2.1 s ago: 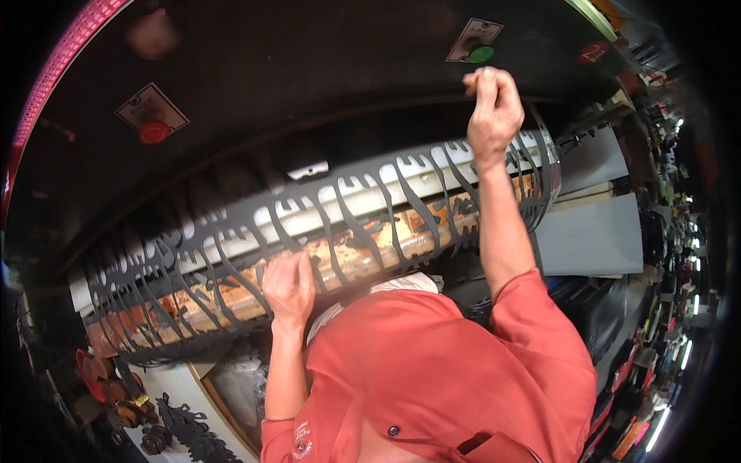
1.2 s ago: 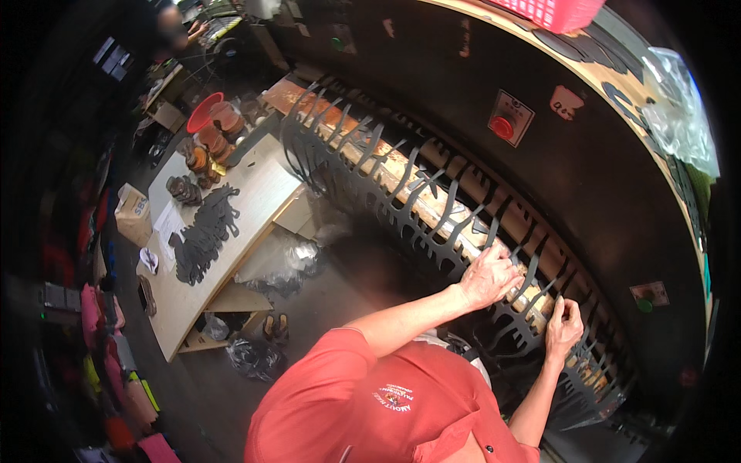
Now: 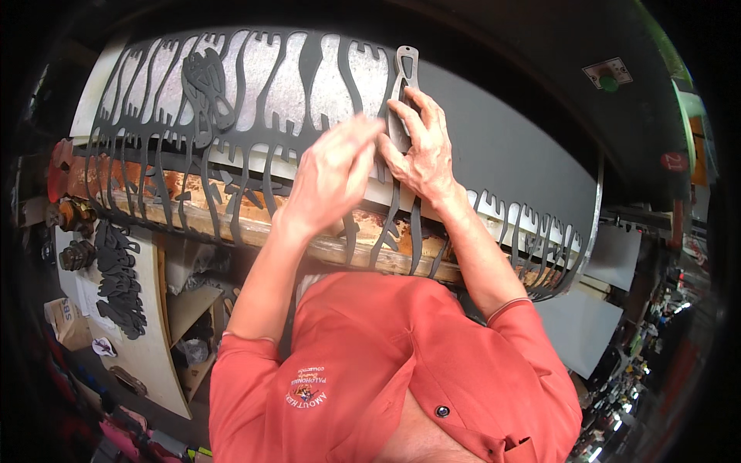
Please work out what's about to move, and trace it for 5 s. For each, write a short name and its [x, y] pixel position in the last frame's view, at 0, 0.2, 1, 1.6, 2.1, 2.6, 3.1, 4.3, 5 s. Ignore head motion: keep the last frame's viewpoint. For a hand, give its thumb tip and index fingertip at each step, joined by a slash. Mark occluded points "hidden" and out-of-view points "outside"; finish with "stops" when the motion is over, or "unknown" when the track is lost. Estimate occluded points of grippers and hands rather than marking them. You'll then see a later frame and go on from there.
metal cutting die: [402, 98] [412, 95] [464, 128] [476, 146] [482, 155] [504, 157] [456, 113] [454, 131] [454, 131]
black slotted cut-out piece: hidden hidden [433, 100] [331, 92] [192, 98] [177, 110] stops
left hand: [372, 149]/[385, 126] [379, 140]/[390, 111] [464, 148]/[453, 105] [285, 71]/[307, 79] [165, 62]/[165, 59] [461, 133]/[459, 100] [415, 178]/[419, 131] [408, 212]/[419, 192] [381, 224]/[379, 225]
right hand: [381, 138]/[393, 101] [406, 132]/[412, 100] [489, 124]/[467, 102] [521, 154]/[489, 126] [466, 183]/[495, 148] [494, 176]/[520, 137] [475, 141]/[446, 130] [452, 159]/[477, 113] [507, 182]/[514, 181]

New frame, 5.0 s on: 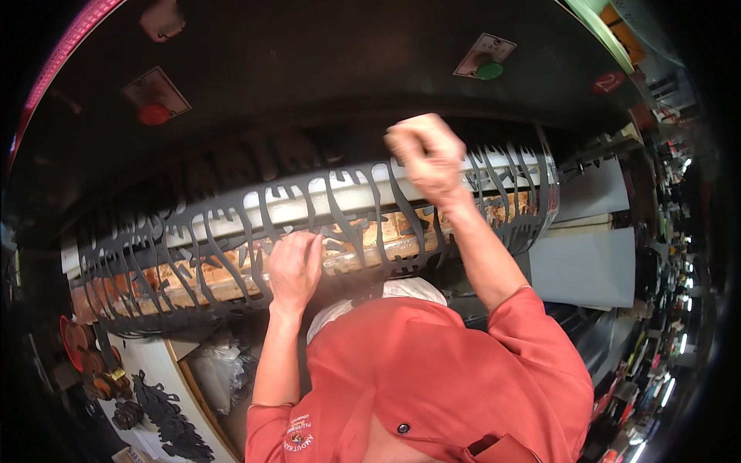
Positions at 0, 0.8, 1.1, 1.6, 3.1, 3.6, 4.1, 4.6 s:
metal cutting die: [334, 131] [334, 131] [334, 131] [334, 131] [371, 121] [360, 143] [369, 148] [384, 160]
black slotted cut-out piece: hidden hidden hidden hidden [359, 112] [332, 128] [332, 138] [123, 212]
left hand: [319, 238]/[314, 238] [387, 208]/[371, 207] [380, 199]/[371, 196] [385, 237]/[382, 242] [328, 120]/[338, 94] [280, 112]/[305, 110] [293, 145]/[310, 151] [95, 201]/[94, 201]
right hand: [391, 138]/[396, 133] [424, 168]/[422, 167] [426, 162]/[428, 161] [424, 148]/[422, 143] [342, 169]/[351, 80] [333, 184]/[337, 92] [342, 188]/[353, 93] [360, 196]/[395, 105]

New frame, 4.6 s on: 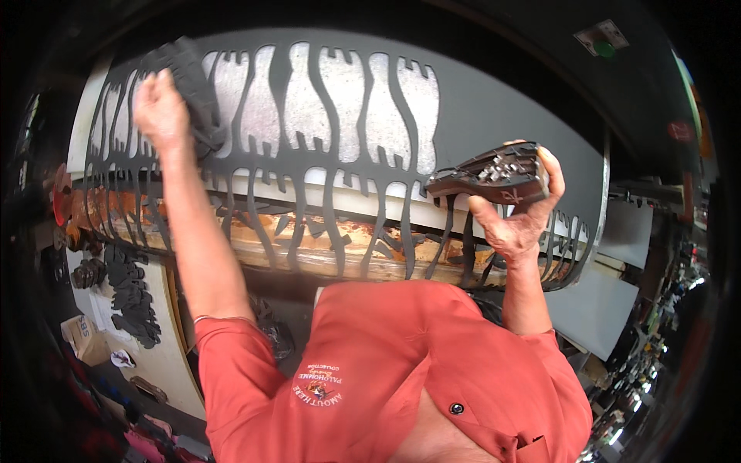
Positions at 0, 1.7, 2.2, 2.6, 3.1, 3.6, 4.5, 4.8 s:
metal cutting die: [492, 176] [444, 128] [444, 128] [444, 128] [444, 128] [444, 128] [501, 105] [500, 126]
black slotted cut-out piece: [191, 93] [179, 115] stops
black slotted cut-out piece: hidden hidden hidden hidden hidden hidden [505, 122] [494, 143]
left hand: [162, 73]/[159, 72] [405, 244]/[412, 234] [391, 229]/[393, 229] [413, 232]/[415, 227] [437, 241]/[433, 236] [440, 258]/[436, 255] [425, 162]/[429, 138] [517, 189]/[484, 116]
right hand: [465, 200]/[533, 151] [465, 180]/[489, 151] [591, 143]/[590, 139] [484, 228]/[485, 225] [470, 223]/[478, 216] [484, 236]/[488, 229] [532, 114]/[514, 89] [530, 139]/[512, 113]

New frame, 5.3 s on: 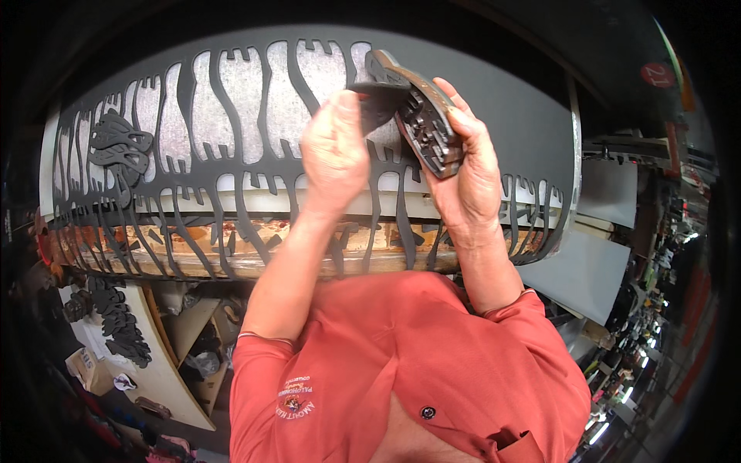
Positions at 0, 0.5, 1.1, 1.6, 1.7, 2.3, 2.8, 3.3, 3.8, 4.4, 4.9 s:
metal cutting die: [426, 119] [461, 129] [454, 116] [373, 122] [379, 126] [456, 142] [461, 140] [440, 127] stops
black slotted cut-out piece: [380, 102] [173, 121] [181, 131] [181, 131] [181, 131] [181, 131] [181, 131] [181, 131] [180, 126] [261, 111] [280, 133]
small black scrap strip: hidden hidden hidden hidden hidden hidden [439, 145] [361, 166] [317, 155] [318, 142] [314, 148]
left hand: [349, 94]/[370, 92] [123, 107]/[122, 102] [159, 74]/[144, 64] [384, 157]/[393, 110] [394, 168]/[401, 113] [440, 187]/[439, 128] [419, 151]/[424, 139] [333, 174]/[336, 166] [196, 131]/[159, 133] [315, 164]/[295, 135] [322, 176]/[323, 146]
right hand: [457, 107]/[435, 82] [463, 175]/[475, 118] [440, 160]/[465, 111] [395, 182]/[418, 136] [397, 191]/[418, 151] [423, 201]/[422, 158] [448, 180]/[440, 156] [390, 175]/[385, 146] [324, 151]/[322, 150] [333, 146]/[323, 138] [329, 152]/[328, 147]

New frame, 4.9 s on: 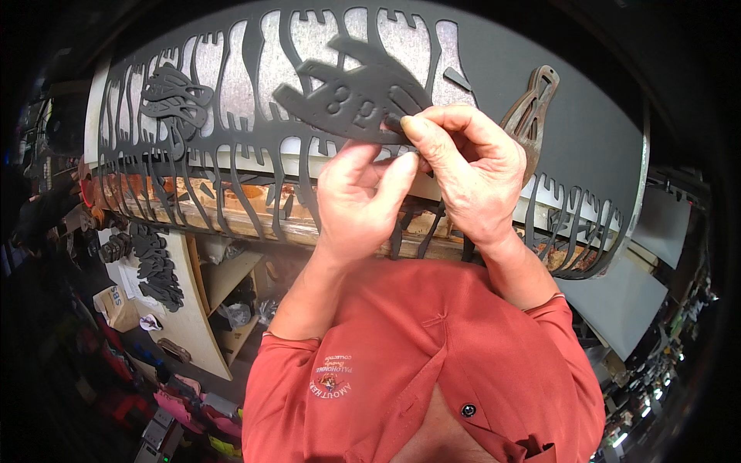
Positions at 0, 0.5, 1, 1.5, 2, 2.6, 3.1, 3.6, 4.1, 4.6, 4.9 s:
metal cutting die: [528, 120] [528, 120] [528, 120] [528, 120] [528, 120] [525, 121] [537, 119] [536, 113] [483, 91] [479, 83] [475, 85]
black slotted cut-out piece: [361, 102] [353, 123] [351, 116] [340, 117] [351, 106] [180, 97] [174, 98] stops
left hand: [398, 154]/[402, 123] [367, 138]/[390, 129] [372, 137]/[382, 125] [365, 133]/[369, 120] [359, 120]/[353, 105] [172, 84]/[144, 91] [256, 46]/[242, 26] [444, 175]/[450, 163] [486, 170]/[493, 110] [485, 160]/[492, 109] [440, 205]/[450, 189]
right hand: [410, 130]/[409, 124] [395, 149]/[401, 139] [399, 147]/[404, 133] [391, 149]/[402, 138] [385, 148]/[388, 137] [503, 136]/[548, 109] [533, 163]/[562, 111] [547, 147]/[557, 109] [523, 84]/[516, 56] [514, 80]/[509, 56] [505, 138]/[522, 104]

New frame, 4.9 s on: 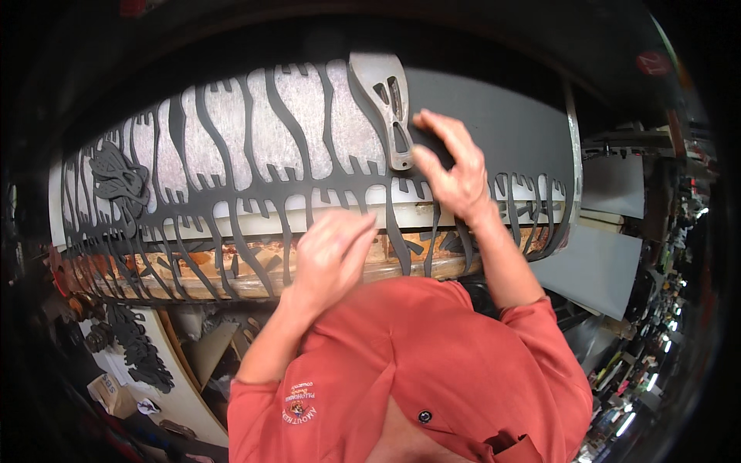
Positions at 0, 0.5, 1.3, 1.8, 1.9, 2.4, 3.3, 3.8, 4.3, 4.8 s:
metal cutting die: [384, 106] [384, 106] [384, 106] [384, 106] [384, 106] [386, 112] [486, 210] [570, 177] [503, 197] [493, 188]
black slotted cut-out piece: hidden hidden hidden hidden hidden hidden [477, 175] [577, 158] [510, 163] [470, 142]
left hand: [367, 232]/[369, 214] [344, 245]/[344, 241] [373, 244]/[366, 228] [370, 244]/[366, 228] [372, 248]/[368, 232] [341, 169]/[338, 147] [446, 178]/[450, 127] [399, 143]/[411, 117] [490, 182]/[501, 151] [451, 145]/[460, 131]
right hand: [411, 151]/[420, 114] [461, 124]/[461, 112] [438, 216]/[440, 218] [445, 207]/[447, 207] [453, 191]/[453, 190] [354, 95]/[383, 56] [445, 206]/[524, 166] [600, 188]/[626, 174] [461, 201]/[533, 156] [456, 197]/[529, 156]

